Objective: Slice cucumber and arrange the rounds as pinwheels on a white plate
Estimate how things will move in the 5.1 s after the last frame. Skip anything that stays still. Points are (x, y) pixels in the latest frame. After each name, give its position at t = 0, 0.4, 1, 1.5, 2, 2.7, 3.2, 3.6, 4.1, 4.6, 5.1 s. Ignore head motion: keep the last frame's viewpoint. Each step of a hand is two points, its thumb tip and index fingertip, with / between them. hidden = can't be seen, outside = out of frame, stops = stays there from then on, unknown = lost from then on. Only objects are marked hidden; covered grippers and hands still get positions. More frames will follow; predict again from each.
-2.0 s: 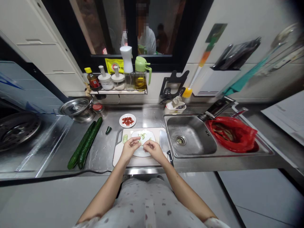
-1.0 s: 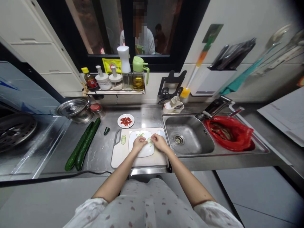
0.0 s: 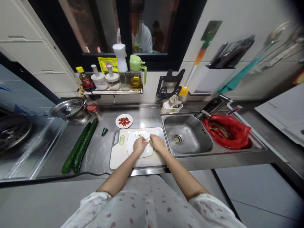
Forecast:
thin cucumber slice: (122, 142) (122, 142) (122, 142) (122, 142) (122, 142) (122, 142) (122, 142) (122, 142) (121, 143) (130, 142) (136, 145)
left hand: (146, 143)/(146, 142) (147, 143)/(146, 142) (147, 142)/(148, 142) (148, 142)/(148, 142) (148, 142)/(147, 141) (147, 142)/(146, 141) (128, 143)/(127, 142) (122, 142)/(118, 142) (122, 143)/(120, 142) (128, 140)/(126, 138) (133, 140)/(131, 137)
right hand: (151, 140)/(151, 138) (151, 140)/(151, 139) (152, 140)/(152, 139) (153, 140)/(152, 139) (153, 139)/(151, 139) (155, 141)/(153, 142) (158, 145)/(156, 145) (157, 145)/(155, 145) (159, 145)/(157, 146) (150, 141)/(149, 141) (138, 142)/(138, 143)

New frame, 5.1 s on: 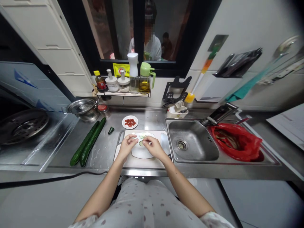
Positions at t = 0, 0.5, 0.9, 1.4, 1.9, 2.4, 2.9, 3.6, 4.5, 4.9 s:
thin cucumber slice: (141, 143) (141, 141) (141, 138) (140, 135) (141, 135) (142, 137) (143, 145) (143, 152) stops
left hand: (139, 139)/(137, 137) (140, 139)/(139, 136) (141, 139)/(138, 132) (141, 137)/(137, 129) (142, 137)/(138, 129) (143, 138)/(140, 131) (144, 146)/(142, 141) (140, 151)/(142, 147) stops
right hand: (143, 142)/(143, 142) (144, 142)/(143, 142) (143, 141)/(142, 141) (142, 139)/(142, 141) (143, 140)/(143, 142) (143, 140)/(144, 142) (146, 148)/(144, 150) (146, 153)/(145, 154) stops

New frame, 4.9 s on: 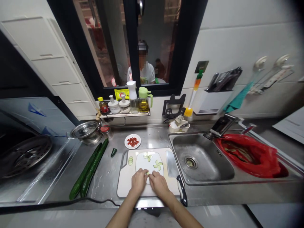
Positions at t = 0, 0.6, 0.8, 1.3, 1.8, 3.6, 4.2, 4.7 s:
thin cucumber slice: (130, 162) (130, 162) (130, 162) (130, 162) (130, 162) (132, 161) (143, 162) (145, 160)
left hand: (146, 174)/(148, 171) (146, 175)/(149, 170) (146, 175)/(148, 170) (146, 175)/(148, 170) (145, 175)/(147, 170) (131, 160)/(130, 160) (141, 160)/(140, 158) (139, 155)/(145, 157)
right hand: (151, 178)/(149, 178) (152, 178)/(149, 179) (152, 178)/(149, 179) (151, 179)/(149, 179) (149, 181)/(148, 179) (155, 176)/(152, 176) (147, 158)/(145, 156) (149, 159)/(147, 158)

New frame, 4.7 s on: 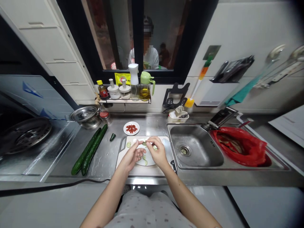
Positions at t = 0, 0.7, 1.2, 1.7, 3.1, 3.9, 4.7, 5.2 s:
thin cucumber slice: (144, 144) (144, 142) (143, 140) (143, 144) (144, 159) stops
left hand: (139, 140)/(144, 142) (144, 143)/(141, 135) (144, 143)/(141, 135) (143, 145)/(139, 143) (142, 160)/(142, 159) (144, 158)/(144, 159) stops
right hand: (148, 143)/(146, 143) (147, 144)/(146, 146) (146, 143)/(147, 146) (146, 144)/(146, 145) (147, 158)/(146, 158) stops

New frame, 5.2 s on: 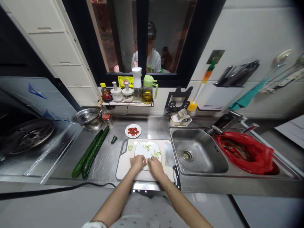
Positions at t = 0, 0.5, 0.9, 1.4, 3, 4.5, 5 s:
thin cucumber slice: (130, 148) (130, 148) (130, 148) (130, 148) (130, 148) (134, 146) (146, 147)
right hand: (150, 162)/(148, 163) (150, 163)/(149, 164) (149, 163)/(149, 164) (149, 165)/(148, 163) (161, 162)/(158, 160) (159, 158)/(156, 157) (152, 146)/(150, 143)

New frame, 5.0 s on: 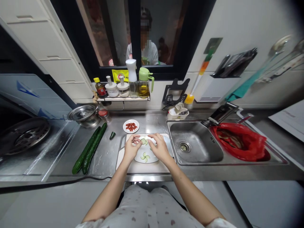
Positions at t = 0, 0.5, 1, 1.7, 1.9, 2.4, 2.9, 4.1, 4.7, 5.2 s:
thin cucumber slice: (144, 141) (144, 143) (144, 141) (143, 140) (142, 139) (141, 140) (138, 143) (137, 146) stops
left hand: (141, 141)/(139, 136) (145, 144)/(142, 138) (141, 138)/(147, 145) (143, 142)/(141, 138) (142, 142)/(140, 138) (140, 141)/(138, 137) (138, 144)/(136, 141) (135, 145)/(136, 144) stops
right hand: (150, 140)/(147, 136) (147, 142)/(145, 143) (148, 140)/(145, 140) (146, 143)/(144, 142) (145, 143)/(144, 143) (142, 143)/(142, 145) (141, 146)/(140, 148) (139, 150)/(139, 149) stops

